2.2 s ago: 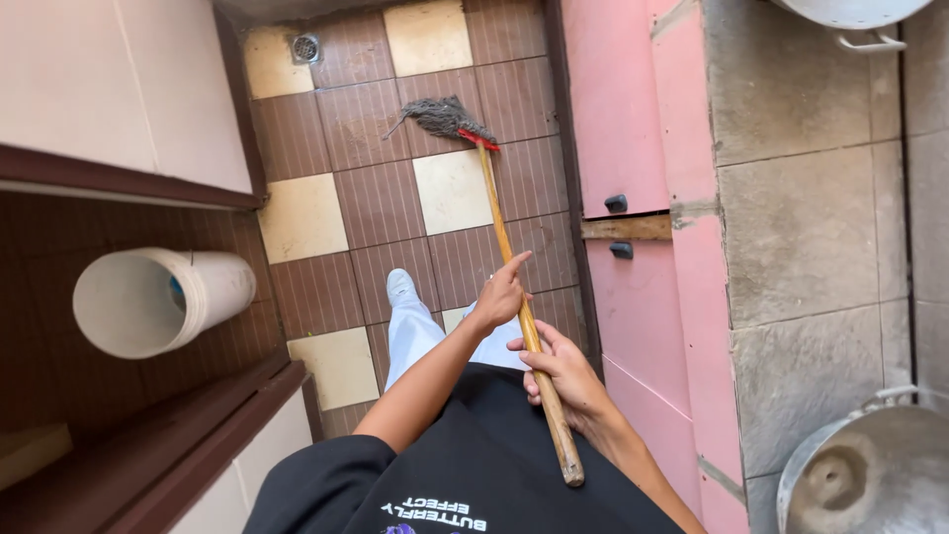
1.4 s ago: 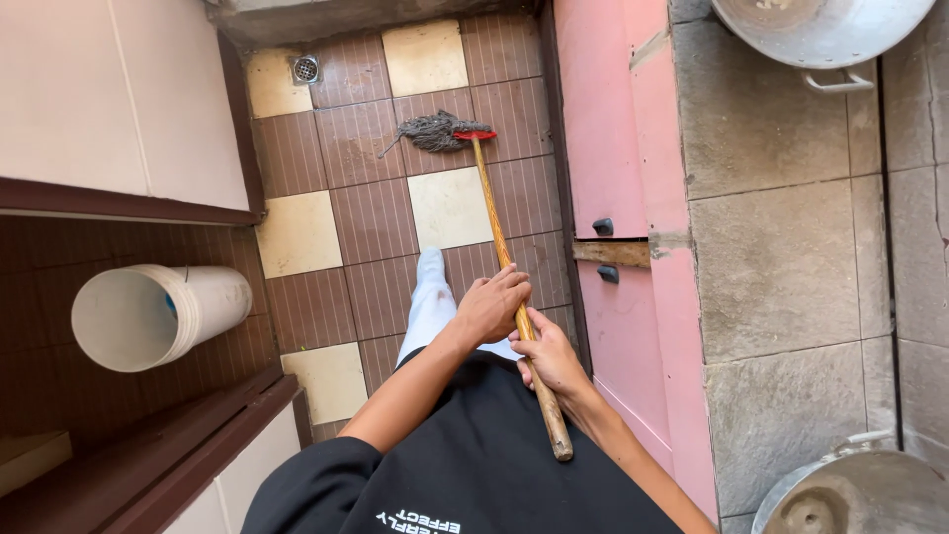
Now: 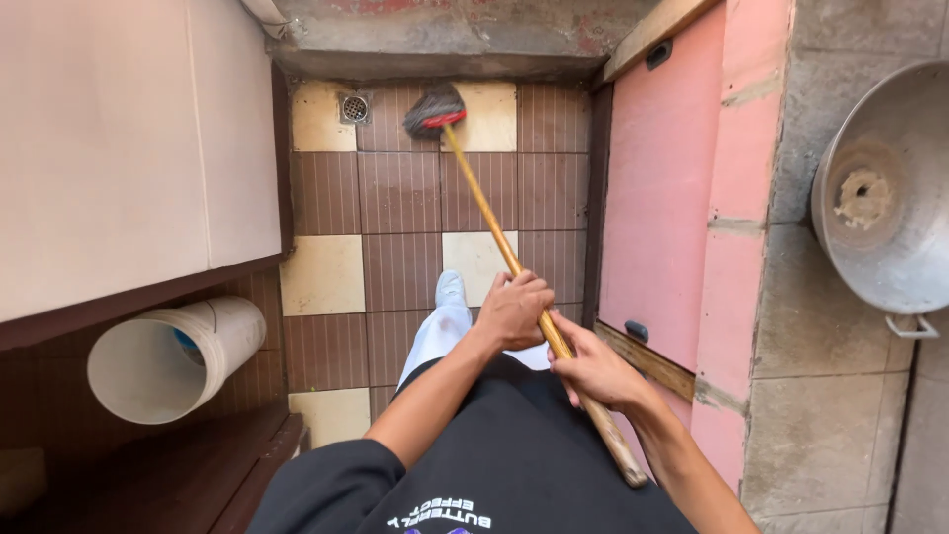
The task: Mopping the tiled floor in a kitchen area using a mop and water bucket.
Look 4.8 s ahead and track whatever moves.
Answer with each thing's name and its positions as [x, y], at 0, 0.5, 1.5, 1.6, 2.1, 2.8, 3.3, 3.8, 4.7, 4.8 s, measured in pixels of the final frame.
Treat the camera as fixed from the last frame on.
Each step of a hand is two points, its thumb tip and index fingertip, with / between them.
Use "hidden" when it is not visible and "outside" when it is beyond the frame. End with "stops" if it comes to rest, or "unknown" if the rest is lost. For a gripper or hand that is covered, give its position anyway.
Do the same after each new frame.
string mop with wooden handle: [483, 208] [425, 262] [411, 448] [412, 477] [395, 510] [368, 459] [307, 440] [339, 406] [500, 301] [500, 301]
left hand: [550, 323]/[543, 312] [537, 314]/[523, 316] [487, 365]/[489, 379] [475, 379]/[477, 397] [404, 415]/[421, 424] [340, 379]/[359, 380] [229, 386]/[237, 388] [285, 337]/[295, 338] [256, 343]/[256, 340] [246, 350]/[247, 346]
right hand: [552, 365]/[538, 309] [561, 359]/[518, 317] [508, 395]/[496, 391] [488, 409]/[484, 407] [367, 444]/[388, 444] [255, 397]/[284, 391] [207, 370]/[219, 371] [205, 305]/[233, 325] [207, 327]/[221, 314] [202, 331]/[217, 318]

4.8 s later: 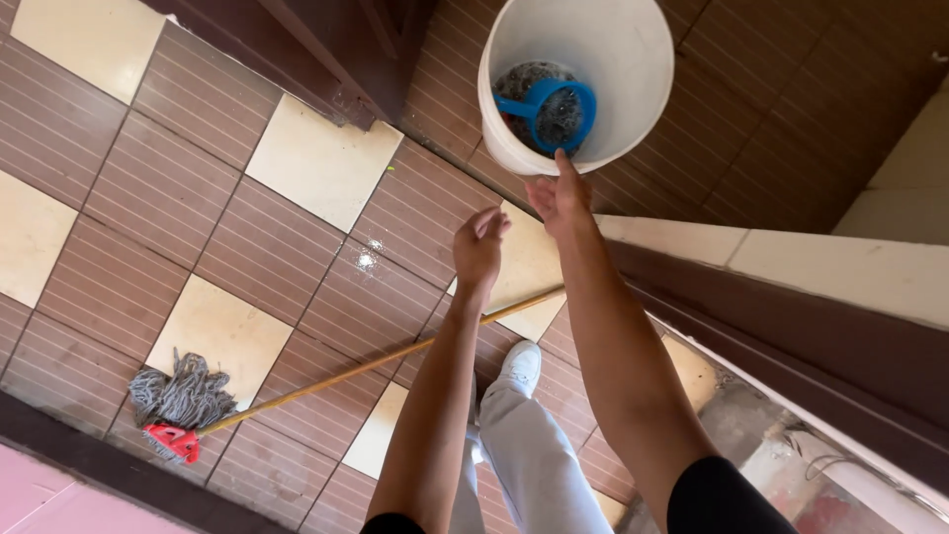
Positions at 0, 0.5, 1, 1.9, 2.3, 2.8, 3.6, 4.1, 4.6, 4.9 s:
white plastic bucket: [571, 85] [549, 109] [547, 156] [262, 313] [25, 320] outside outside outside outside outside
left hand: [497, 214]/[499, 206] [484, 225]/[479, 221] [518, 252]/[476, 240] [237, 426]/[197, 409] outside outside outside outside outside outside
right hand: [558, 151]/[555, 165] [553, 192]/[547, 194] [588, 245]/[610, 215] [303, 390]/[310, 380] [53, 406]/[78, 392] outside outside outside outside outside

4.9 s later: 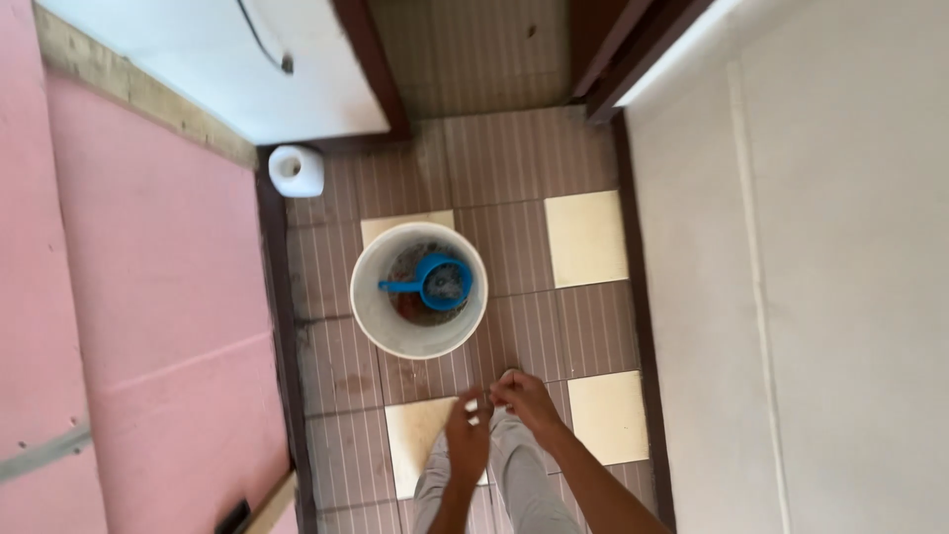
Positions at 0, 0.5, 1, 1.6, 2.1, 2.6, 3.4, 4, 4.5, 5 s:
left hand: [482, 406]/[470, 384] outside outside outside outside outside outside outside outside outside
right hand: [496, 387]/[496, 390] outside outside outside outside outside outside outside outside outside

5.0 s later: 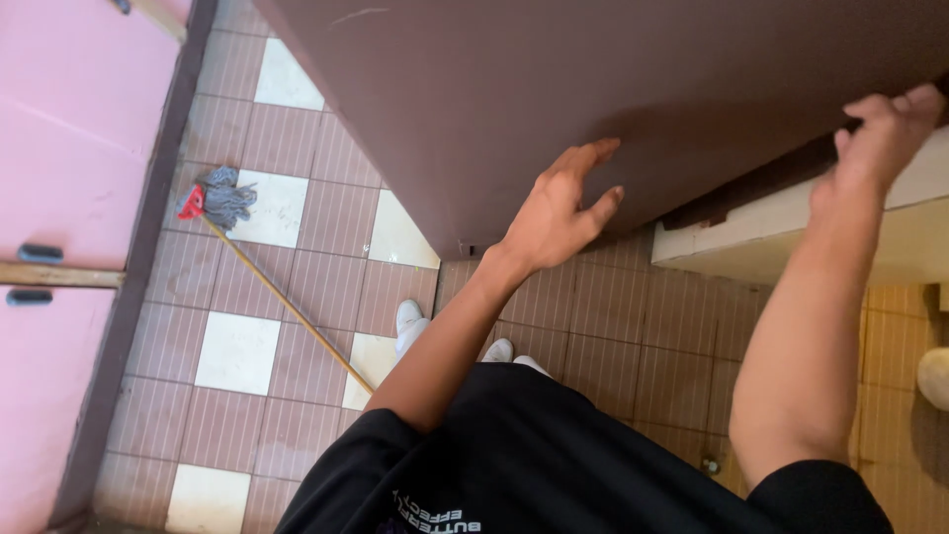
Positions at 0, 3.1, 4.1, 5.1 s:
brown door: [564, 96] [563, 226] [532, 261] [429, 222]
left hand: [615, 193]/[612, 142] [325, 262]/[373, 231] [249, 273]/[287, 251] [180, 283]/[211, 284]
right hand: [848, 113]/[926, 81] outside outside [220, 347]/[234, 379]

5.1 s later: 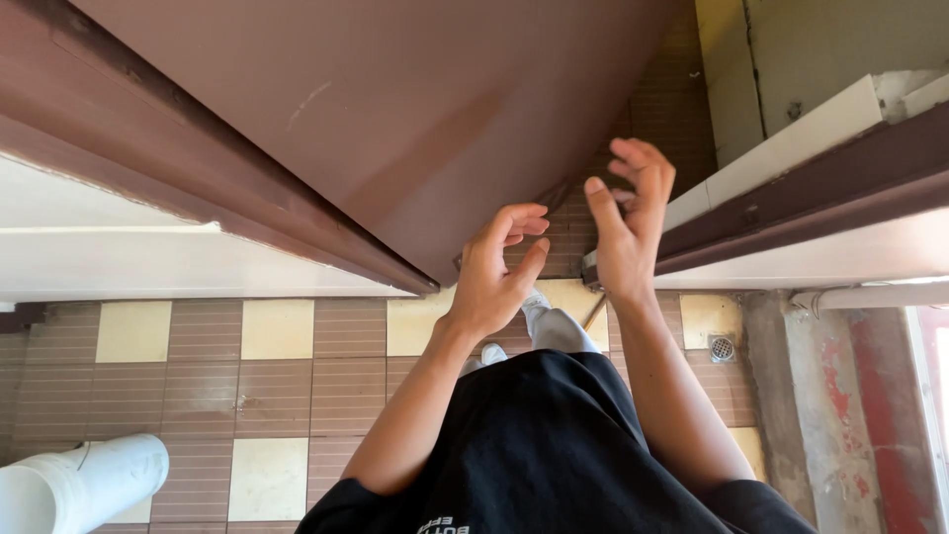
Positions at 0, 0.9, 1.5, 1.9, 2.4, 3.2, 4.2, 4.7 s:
string mop with wooden handle: [593, 314] [593, 314] [593, 314] [593, 314] [593, 314] [593, 314] [501, 431] [480, 523]
left hand: [545, 244]/[540, 210] [457, 286]/[452, 262] [411, 330]/[401, 323] [405, 434]/[393, 428] outside [478, 518]/[479, 521] [526, 408]/[530, 403] [509, 454]/[510, 475]
right hand: [596, 181]/[622, 141] [447, 278]/[440, 254] [405, 328]/[389, 322] [401, 437]/[399, 435] outside/[424, 530] [472, 516]/[473, 506] [499, 447]/[492, 441] [510, 471]/[505, 464]

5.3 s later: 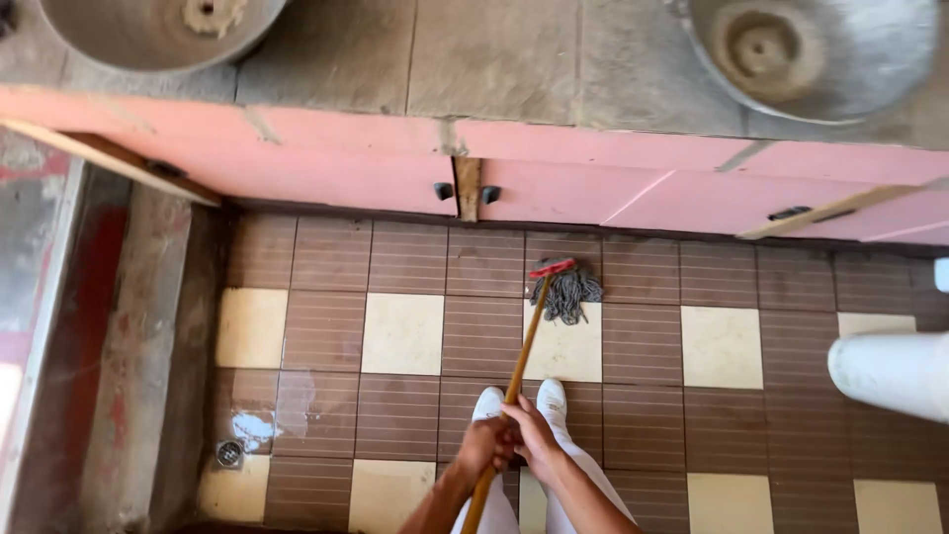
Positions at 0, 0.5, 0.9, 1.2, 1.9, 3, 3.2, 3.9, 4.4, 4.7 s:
string mop with wooden handle: [522, 363] [472, 374] [532, 381] [570, 384] [542, 362] [658, 345] [613, 349] [277, 425] [276, 434] [373, 381]
left hand: [502, 415]/[506, 433] [453, 368]/[462, 373] [516, 361]/[524, 362] [569, 370]/[578, 370] [541, 363]/[547, 355] [776, 291]/[770, 304] [724, 302]/[722, 311] [373, 387]/[370, 393] [395, 406]/[390, 409] [510, 374]/[504, 374]
right hand: [506, 407]/[506, 405] [458, 481]/[435, 449] [618, 496]/[578, 464] [752, 496]/[692, 438] [729, 416]/[680, 390] [905, 320]/[815, 311] [830, 328]/[755, 312] [380, 423]/[362, 404] [408, 441]/[394, 417] [540, 410]/[515, 385]

